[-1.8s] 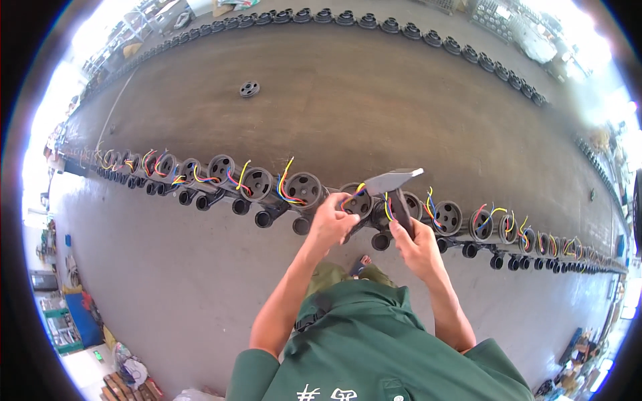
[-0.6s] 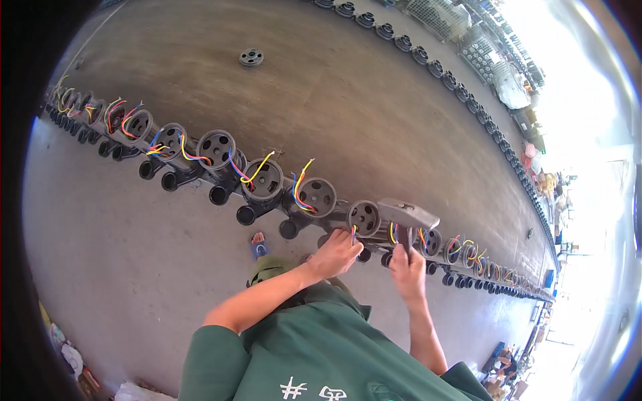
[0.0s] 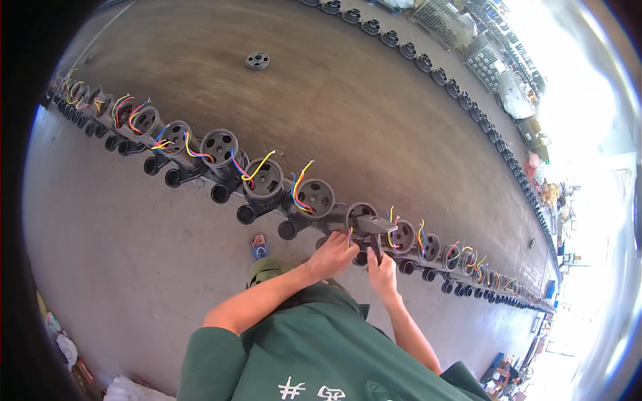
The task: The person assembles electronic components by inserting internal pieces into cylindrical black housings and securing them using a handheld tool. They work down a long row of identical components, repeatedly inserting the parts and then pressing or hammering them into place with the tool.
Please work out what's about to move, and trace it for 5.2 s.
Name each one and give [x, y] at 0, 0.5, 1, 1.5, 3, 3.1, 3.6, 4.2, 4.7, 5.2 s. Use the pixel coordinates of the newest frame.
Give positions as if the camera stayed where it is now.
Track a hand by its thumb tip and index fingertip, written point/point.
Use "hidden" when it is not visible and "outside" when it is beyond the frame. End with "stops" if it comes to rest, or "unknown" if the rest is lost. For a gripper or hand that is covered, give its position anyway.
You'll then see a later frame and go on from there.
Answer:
steel hammer with dark handle: [375, 229] [371, 220] [441, 231] [428, 236] [410, 248] [408, 241] [399, 233] [437, 266] [436, 246] [444, 242]
left hand: [352, 256]/[352, 252] [352, 254]/[352, 252] [362, 280]/[363, 261] [387, 252]/[376, 217] [390, 251]/[383, 227] [384, 250]/[378, 226] [363, 243]/[361, 226] [376, 260]/[362, 243] [412, 257]/[403, 228] [412, 258]/[405, 231]
right hand: [373, 249]/[374, 259] [372, 243]/[372, 259] [423, 255]/[417, 269] [420, 261]/[412, 276] [415, 264]/[405, 279] [408, 262]/[403, 280] [402, 261]/[399, 267] [435, 284]/[432, 287] [435, 266]/[432, 278] [443, 263]/[439, 278]

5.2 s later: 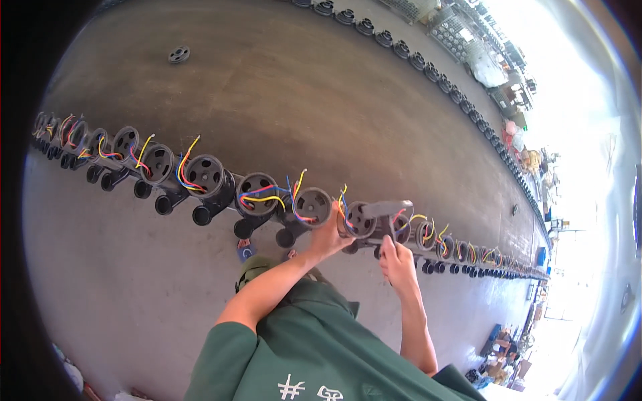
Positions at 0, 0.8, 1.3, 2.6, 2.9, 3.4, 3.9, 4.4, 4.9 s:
steel hammer with dark handle: [386, 214] [379, 218] [380, 213] [412, 229] [406, 233] [407, 227] [406, 227] [414, 225] [416, 223]
left hand: [355, 236]/[342, 205] [353, 240]/[341, 204] [355, 236]/[340, 203] [377, 256]/[383, 251] [383, 256]/[389, 252] [385, 259]/[391, 257] [383, 257]/[388, 256] [384, 256]/[390, 253] [382, 257]/[391, 250]
right hand: [387, 240]/[384, 259] [379, 240]/[377, 261] [380, 238]/[378, 256] [417, 254]/[414, 263] [407, 252]/[408, 263] [410, 249]/[410, 264] [415, 247]/[411, 262] [421, 246]/[418, 262] [420, 244]/[417, 259]

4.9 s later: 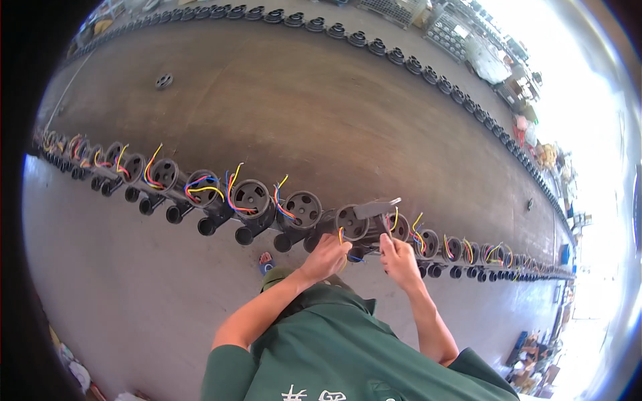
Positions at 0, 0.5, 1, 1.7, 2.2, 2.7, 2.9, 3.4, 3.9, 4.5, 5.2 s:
steel hammer with dark handle: [378, 213] [404, 236] [408, 233] [433, 226] [441, 224] [425, 234] [400, 226] [436, 242] [435, 244] [435, 249] [444, 252]
left hand: [344, 254]/[350, 245] [367, 273]/[361, 251] [390, 247]/[378, 215] [389, 249]/[377, 220] [390, 250]/[380, 220] [387, 254]/[376, 221] [386, 246]/[377, 215] [407, 262]/[392, 243] [420, 258]/[407, 232] stops
right hand: [384, 237]/[385, 255] [405, 253]/[400, 268] [406, 251]/[404, 266] [427, 249]/[420, 267] [430, 247]/[420, 266] [412, 254]/[406, 270] [403, 251]/[400, 267] [436, 265]/[437, 273] [436, 262]/[436, 268] [437, 267]/[439, 278] [436, 265]/[433, 279]

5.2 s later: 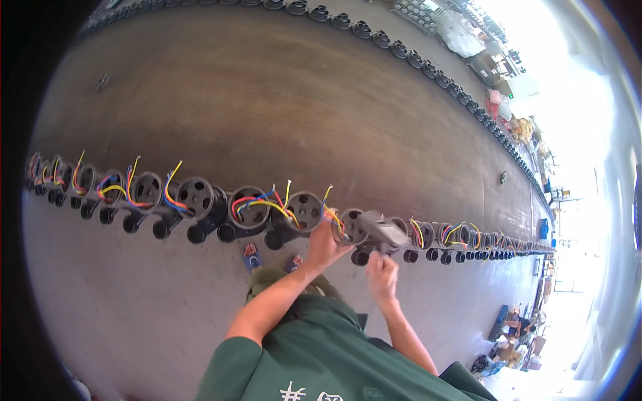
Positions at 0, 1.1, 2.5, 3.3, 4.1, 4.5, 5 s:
steel hammer with dark handle: [382, 235] [424, 223] [403, 224] [405, 229] [449, 235] [433, 226] [435, 229]
left hand: [357, 243]/[340, 217] [389, 246]/[369, 219] [393, 240]/[380, 220] [393, 243]/[377, 218] [385, 255]/[367, 245] [410, 246]/[394, 222] [415, 243]/[407, 225]
right hand: [372, 252]/[371, 268] [426, 251]/[422, 260] [415, 244]/[415, 260] [409, 249]/[409, 265] [451, 259]/[449, 266] [443, 247]/[438, 257] [442, 249]/[441, 262]

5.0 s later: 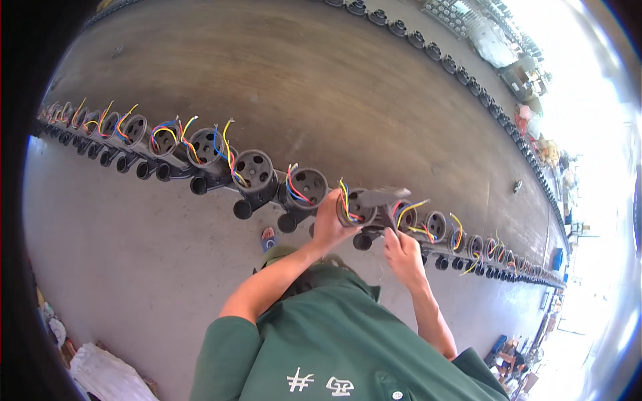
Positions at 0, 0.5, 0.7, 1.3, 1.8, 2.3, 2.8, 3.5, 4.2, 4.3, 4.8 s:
steel hammer with dark handle: [384, 203] [392, 205] [378, 222] [375, 203] [439, 226] [442, 223] [446, 218] [412, 213] [438, 215] [409, 221] [466, 229]
left hand: [362, 220]/[348, 192] [361, 226]/[344, 193] [364, 226]/[347, 191] [353, 219]/[331, 190] [404, 231]/[394, 209] [386, 249]/[392, 241] [390, 251]/[392, 251] [389, 249]/[394, 246] [388, 250]/[394, 249] [386, 250]/[393, 247] [388, 262]/[392, 253]
right hand: [390, 231]/[390, 250] [394, 232]/[392, 253] [378, 240]/[374, 258] [383, 232]/[381, 250] [435, 250]/[429, 266] [431, 248]/[423, 262] [433, 243]/[425, 256] [415, 238]/[413, 256] [427, 240]/[419, 256] [411, 240]/[405, 255] [455, 251]/[446, 266]

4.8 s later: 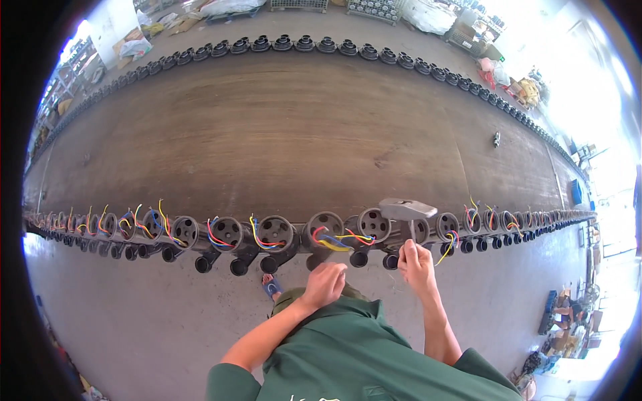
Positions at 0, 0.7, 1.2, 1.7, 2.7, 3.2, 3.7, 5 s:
steel hammer with dark handle: [408, 214] [390, 215] [399, 210] [420, 215] [377, 227] [432, 241] [422, 234] [456, 219]
left hand: [344, 278]/[342, 267] [375, 244]/[350, 216] [375, 242]/[359, 220] [378, 245]/[360, 221] [371, 242]/[350, 219] [361, 254]/[337, 244] [411, 246]/[389, 218] [413, 246]/[394, 222]
right hand: [403, 243]/[400, 263] [398, 241]/[402, 258] [405, 236]/[406, 258] [414, 243]/[408, 264] [384, 249]/[390, 256] [439, 259]/[438, 263] [430, 255]/[432, 260] [445, 245]/[448, 259]

